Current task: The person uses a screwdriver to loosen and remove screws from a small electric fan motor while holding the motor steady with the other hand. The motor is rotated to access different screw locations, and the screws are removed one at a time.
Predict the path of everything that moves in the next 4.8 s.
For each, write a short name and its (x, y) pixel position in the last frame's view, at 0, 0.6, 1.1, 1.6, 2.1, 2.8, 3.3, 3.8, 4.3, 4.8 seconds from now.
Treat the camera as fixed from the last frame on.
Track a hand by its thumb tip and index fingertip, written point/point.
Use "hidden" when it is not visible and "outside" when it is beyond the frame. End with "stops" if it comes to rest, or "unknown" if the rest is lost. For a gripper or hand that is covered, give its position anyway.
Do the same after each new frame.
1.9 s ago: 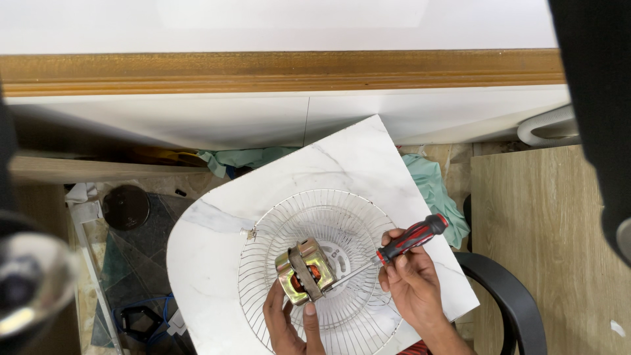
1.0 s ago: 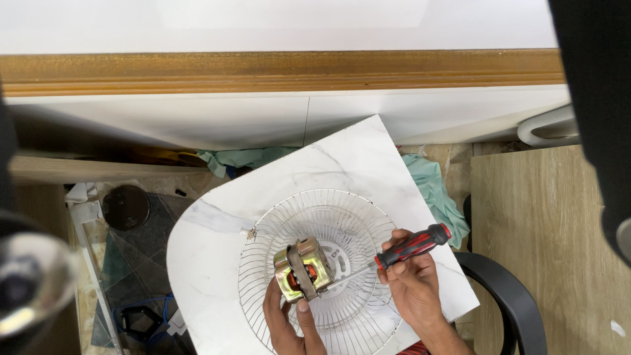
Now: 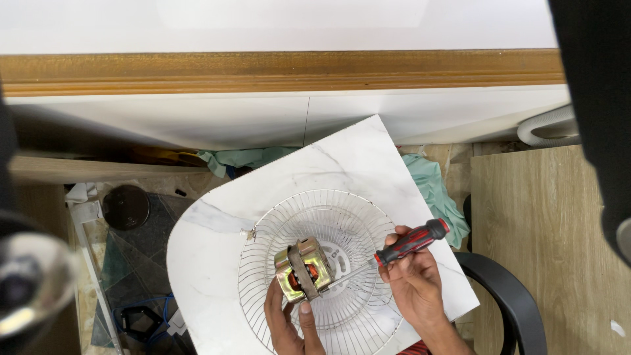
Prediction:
right hand: (403, 259)/(398, 231) (405, 260)/(397, 227) (401, 260)/(397, 225) (401, 262)/(395, 225) (405, 262)/(400, 242) (404, 260)/(391, 235) (401, 257)/(390, 237) stops

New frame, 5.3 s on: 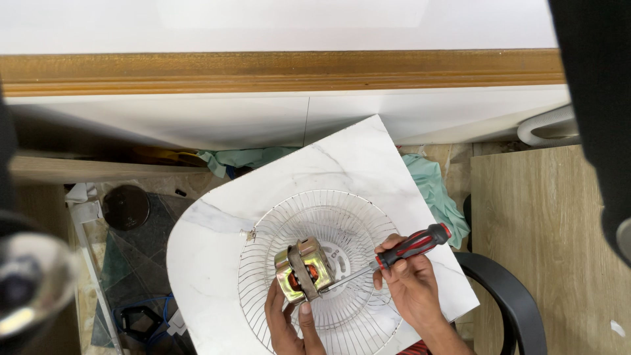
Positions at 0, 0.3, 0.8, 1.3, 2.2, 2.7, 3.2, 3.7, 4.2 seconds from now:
small metal electric fan motor: (304, 270) (302, 271) (306, 271) (312, 270) (320, 273) (321, 272) (307, 265) (305, 275) (307, 276)
red and black screwdriver: (401, 250) (399, 256) (414, 256) (404, 262) (415, 251) (421, 258) (398, 253) (400, 255) (406, 255)
left hand: (301, 300)/(281, 282) (298, 301)/(281, 283) (323, 302)/(267, 281) (332, 290)/(287, 273) (344, 295)/(292, 272) (345, 293)/(289, 264) (324, 291)/(276, 271) (309, 302)/(271, 285) (316, 293)/(281, 271)
right hand: (400, 260)/(386, 246) (391, 263)/(385, 255) (439, 252)/(408, 246) (420, 255)/(398, 244) (436, 246)/(414, 235) (442, 251)/(418, 241) (404, 253)/(396, 241) (409, 252)/(397, 242) (417, 250)/(404, 241)

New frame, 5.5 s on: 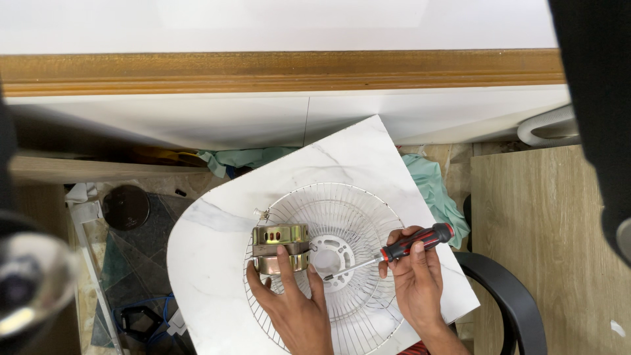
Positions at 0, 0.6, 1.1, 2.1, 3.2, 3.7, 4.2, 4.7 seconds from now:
small metal electric fan motor: (281, 248) (296, 266) (310, 267) stops
left hand: (313, 268)/(277, 248) (323, 279)/(273, 273) (320, 301)/(284, 261) (308, 291)/(289, 261) (303, 290)/(289, 258) (303, 289)/(290, 258) (307, 290)/(289, 258) (294, 286)/(288, 258)

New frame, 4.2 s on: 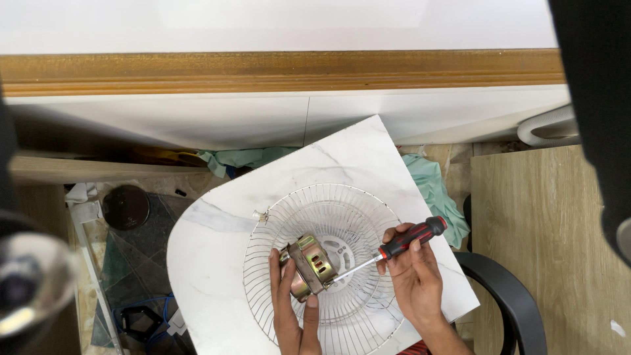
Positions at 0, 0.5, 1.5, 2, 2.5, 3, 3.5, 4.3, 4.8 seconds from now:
left hand: (308, 290)/(290, 258) (294, 287)/(289, 259) stops
right hand: (418, 240)/(399, 231) (410, 247)/(397, 244) (413, 251)/(397, 233) (410, 253)/(399, 243) (406, 256)/(398, 229) (403, 258)/(400, 226) (401, 258)/(398, 227) (400, 253)/(398, 224) (400, 255)/(398, 219)

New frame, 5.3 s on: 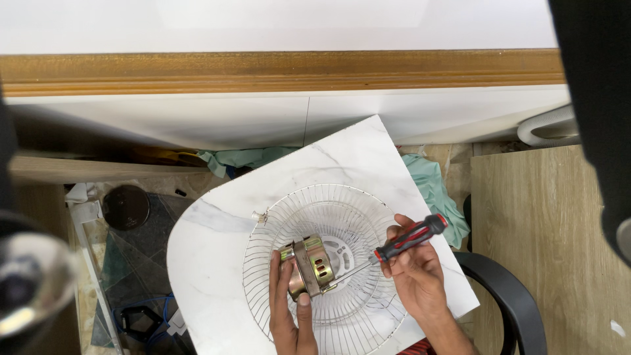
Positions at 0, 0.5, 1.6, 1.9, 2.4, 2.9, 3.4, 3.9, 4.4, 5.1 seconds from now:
right hand: (400, 252)/(396, 218) (407, 252)/(398, 222) (404, 247)/(393, 221) (405, 247)/(395, 227) (405, 258)/(395, 233) (410, 256)/(397, 232) (407, 252)/(396, 231) (405, 252)/(395, 233) stops

